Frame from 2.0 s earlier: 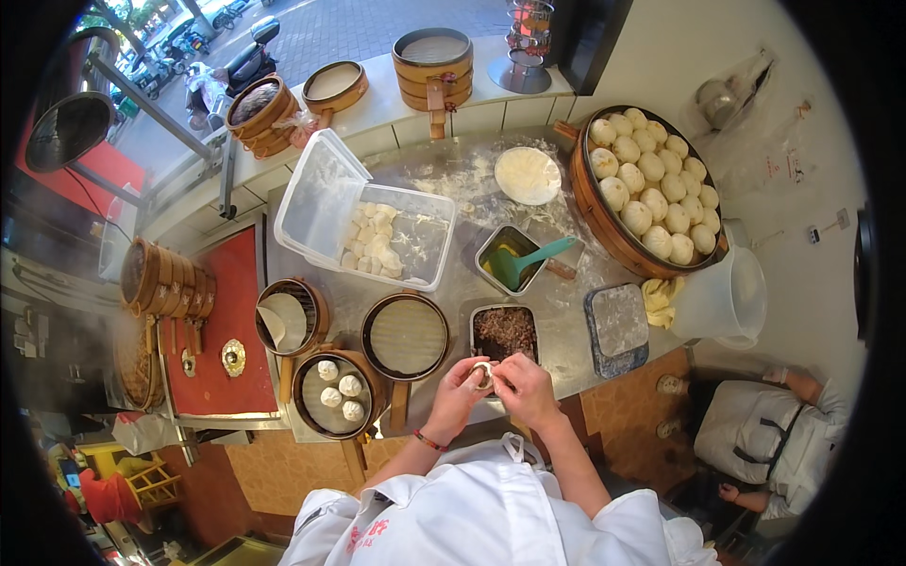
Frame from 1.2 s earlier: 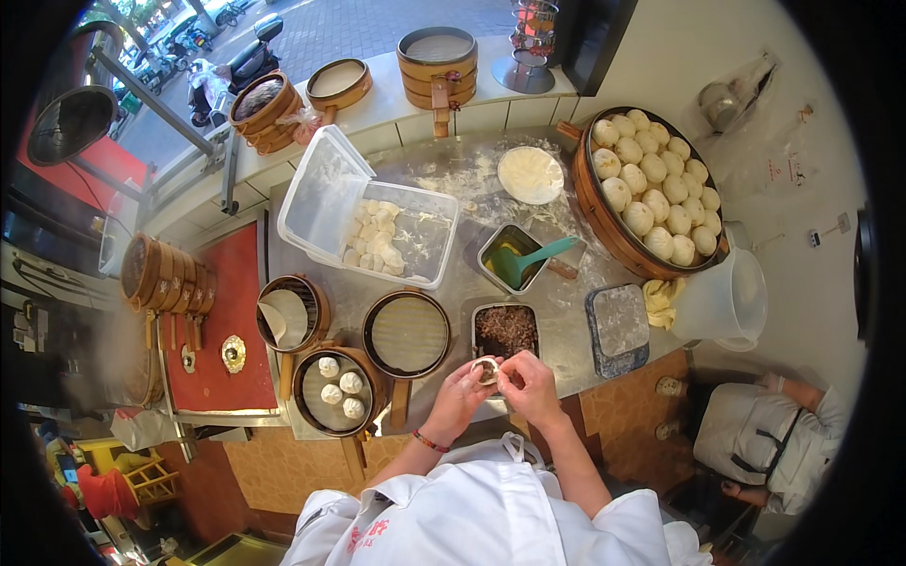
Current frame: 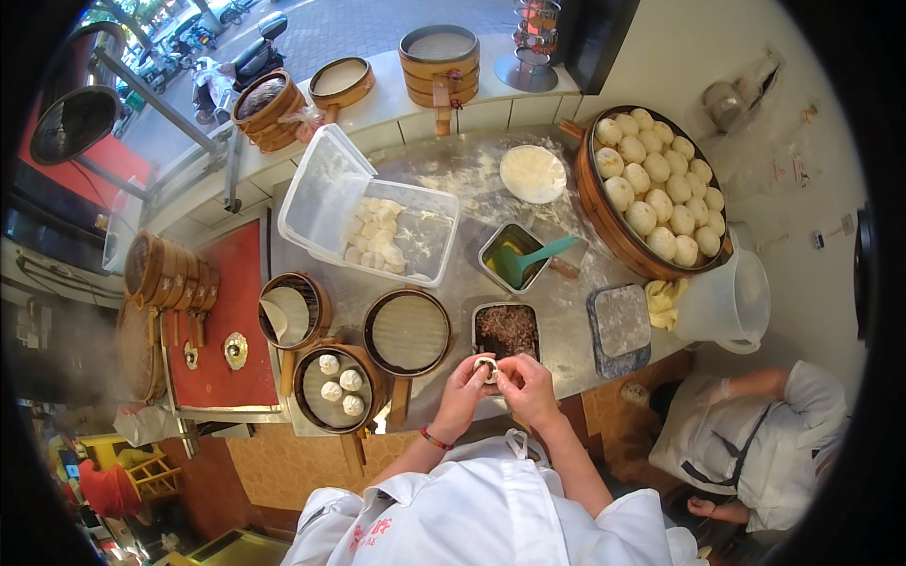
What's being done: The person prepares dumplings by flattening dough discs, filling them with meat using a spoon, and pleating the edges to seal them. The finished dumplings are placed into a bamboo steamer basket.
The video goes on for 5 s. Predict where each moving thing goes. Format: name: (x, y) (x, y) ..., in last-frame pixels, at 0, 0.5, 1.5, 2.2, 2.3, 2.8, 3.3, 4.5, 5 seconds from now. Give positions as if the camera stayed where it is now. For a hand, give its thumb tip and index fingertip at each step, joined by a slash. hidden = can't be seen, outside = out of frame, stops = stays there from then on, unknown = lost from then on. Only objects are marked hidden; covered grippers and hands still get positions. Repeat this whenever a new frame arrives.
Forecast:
white pleated dumpling: (486, 369) (485, 366) (481, 345) (475, 350) (475, 354) (471, 366) (467, 363) (451, 375) (407, 397)
left hand: (485, 366)/(494, 356) (485, 365)/(494, 354) (477, 341)/(488, 332) (453, 332)/(488, 340) (457, 335)/(490, 346) (461, 346)/(479, 361) (444, 345)/(477, 359) (435, 350)/(462, 373) (379, 379)/(420, 379)
right hand: (499, 375)/(502, 370) (496, 368)/(498, 365) (493, 346)/(495, 341) (486, 352)/(488, 348) (488, 357)/(489, 348) (482, 368)/(483, 365) (475, 366)/(477, 360) (461, 377)/(462, 373) (411, 401)/(408, 399)

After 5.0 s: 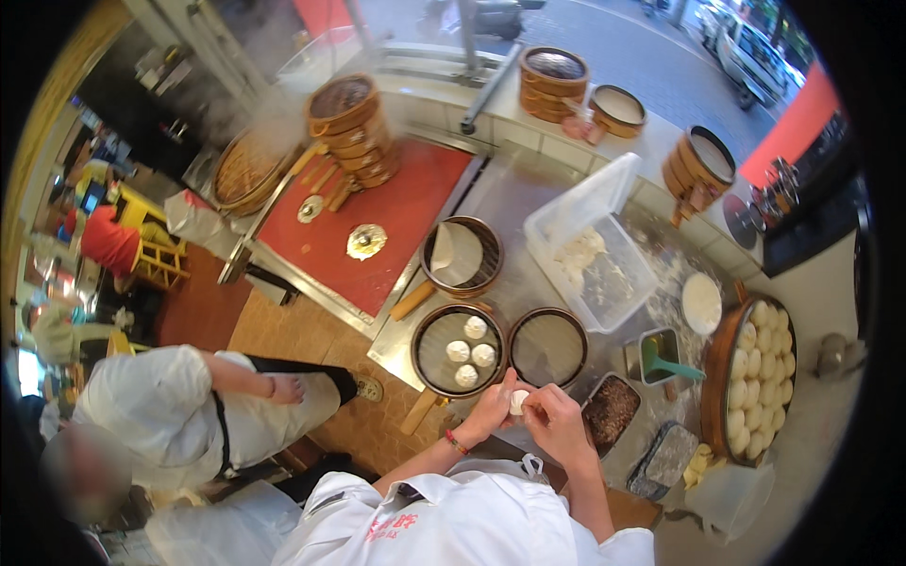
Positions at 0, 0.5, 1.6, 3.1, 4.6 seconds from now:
white pleated dumpling: (520, 402) (443, 373) stops
flat wooden filling spoon: (605, 462) (605, 462) (605, 462) (605, 462) (590, 430)
left hand: (509, 372)/(531, 394) (368, 380)/(382, 375) (428, 352)/(430, 343) (561, 392)/(583, 396) (550, 425)/(556, 426)
right hand: (529, 410)/(531, 406) (448, 373)/(453, 372) (580, 294)/(566, 278) (582, 381)/(587, 366) (573, 465)/(589, 438)

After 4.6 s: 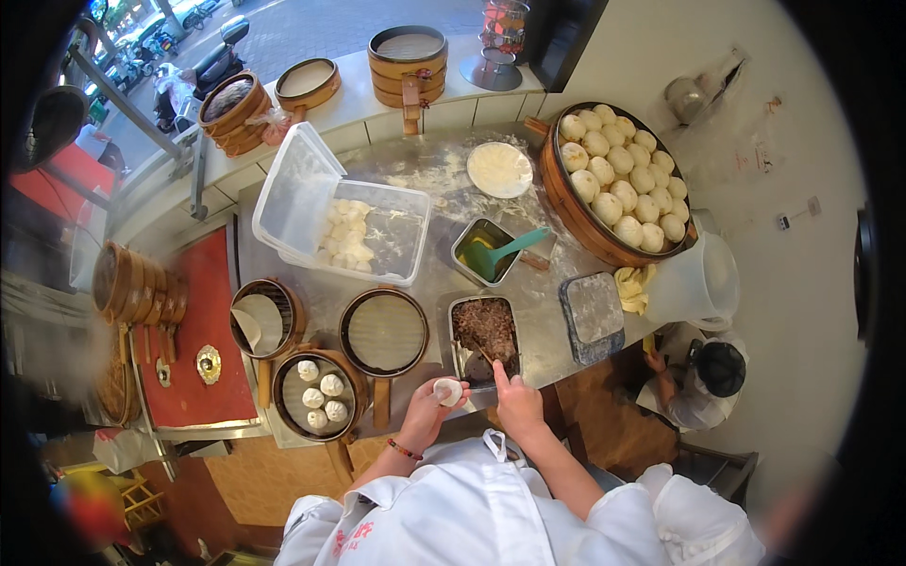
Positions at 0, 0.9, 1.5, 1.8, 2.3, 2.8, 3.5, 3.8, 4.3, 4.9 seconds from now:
white dough wrapper dumpling: (447, 391) (440, 390) (473, 356) (473, 349) (464, 352) (424, 382) (437, 391) (439, 389) (476, 360) (466, 361)
flat wooden filling spoon: (488, 359) (492, 379) (492, 371) (513, 374) (491, 376) (478, 357) (492, 380) (492, 383) (494, 372) (496, 373)
left hand: (448, 386)/(456, 381) (440, 382)/(450, 381) (456, 342)/(482, 346) (464, 340)/(476, 337) (462, 347)/(469, 338) (424, 375)/(431, 369) (436, 385)/(442, 380) (436, 382)/(445, 378) (464, 349)/(479, 350) (455, 346)/(469, 343)
right hand: (506, 394)/(498, 363) (514, 386)/(504, 383) (508, 406)/(504, 384) (523, 404)/(523, 387) (507, 408)/(506, 387) (503, 374)/(497, 364) (513, 382)/(504, 379) (521, 388)/(511, 387) (512, 411)/(507, 389) (517, 404)/(515, 389)

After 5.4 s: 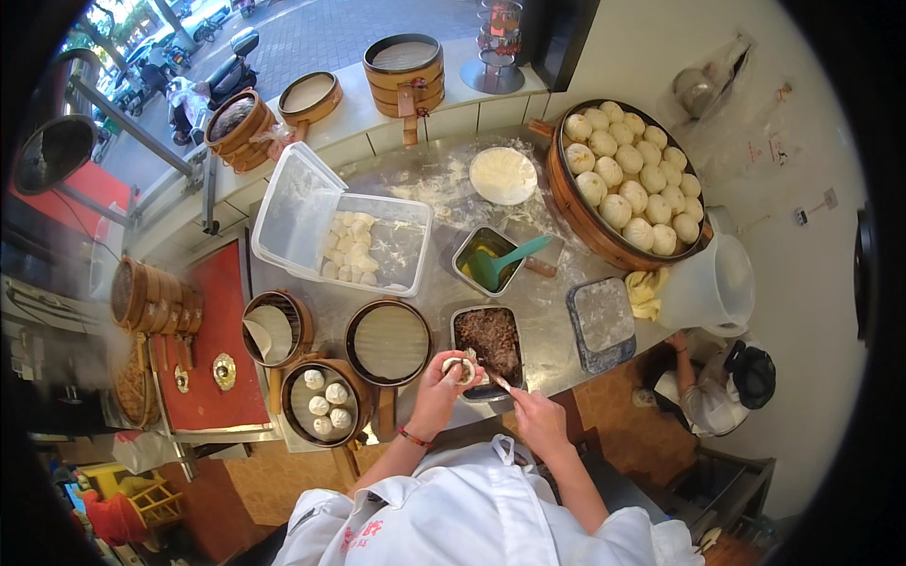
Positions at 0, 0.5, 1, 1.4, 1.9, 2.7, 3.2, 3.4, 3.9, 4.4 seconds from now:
white dough wrapper dumpling: (459, 371) (473, 382) (474, 382) (480, 390) (480, 381) stops
left hand: (458, 365)/(466, 356) (475, 384)/(474, 358) (477, 384)/(484, 371) (482, 390)/(491, 378) (479, 380)/(488, 368) (475, 381)/(483, 368) (476, 378)/(480, 365) (478, 380)/(483, 366) (470, 369)/(481, 358) (478, 379)/(485, 363)
right hand: (515, 409)/(515, 394) (492, 380)/(492, 369) (488, 382)/(488, 378) (489, 389)/(489, 383) (493, 385)/(496, 380) stops

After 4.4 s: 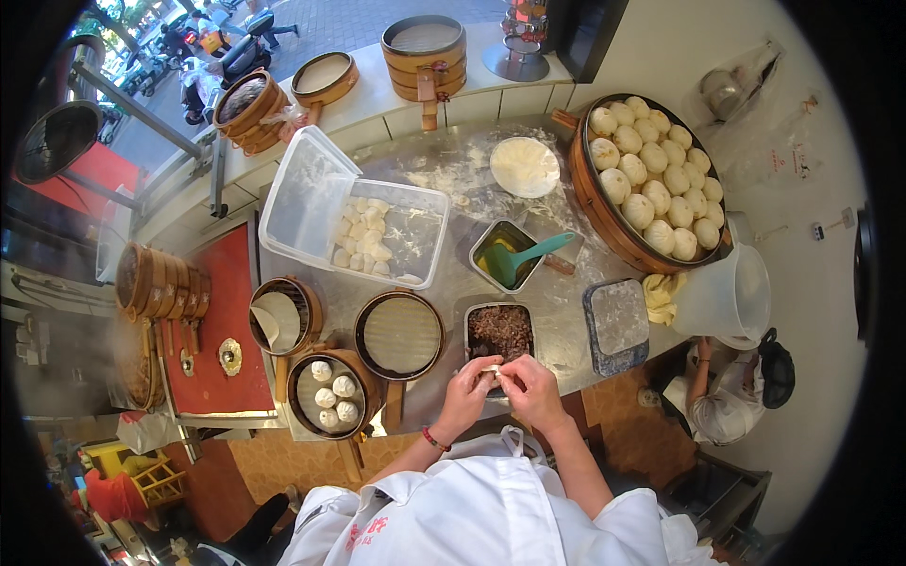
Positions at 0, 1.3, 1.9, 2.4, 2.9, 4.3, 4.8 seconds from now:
white dough wrapper dumpling: (491, 374) (485, 375) (470, 373) (466, 381) (464, 380) (397, 419) (356, 433)
left hand: (490, 376)/(498, 360) (480, 372)/(489, 361) (447, 358)/(481, 363) (447, 358)/(475, 377) (446, 352)/(475, 367) (370, 397)/(407, 420) (326, 425)/(364, 416)
right hand: (504, 378)/(506, 373) (493, 377)/(494, 371) (481, 377)/(481, 372) (475, 387)/(477, 381) (476, 382)/(476, 376) (395, 425)/(393, 424) (354, 436)/(344, 434)

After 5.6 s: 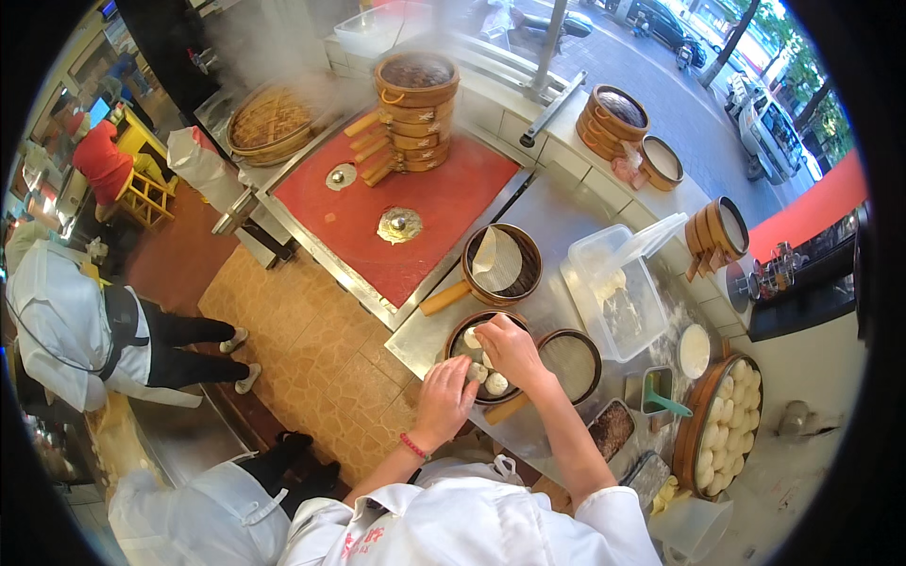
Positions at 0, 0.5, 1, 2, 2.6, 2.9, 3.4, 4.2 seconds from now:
left hand: (474, 382)/(467, 359) (468, 396)/(462, 367) (469, 401)/(463, 372) (470, 401)/(463, 373) (457, 398)/(445, 368) (469, 386)/(461, 357) (470, 389)/(469, 370) (452, 337)/(433, 314)
right hand: (482, 337)/(483, 334) (481, 384)/(481, 375) (480, 382)/(480, 379) (479, 381)/(482, 380) (497, 382)/(497, 373) (535, 392)/(537, 384) (519, 394)/(521, 387) (555, 378)/(557, 373)

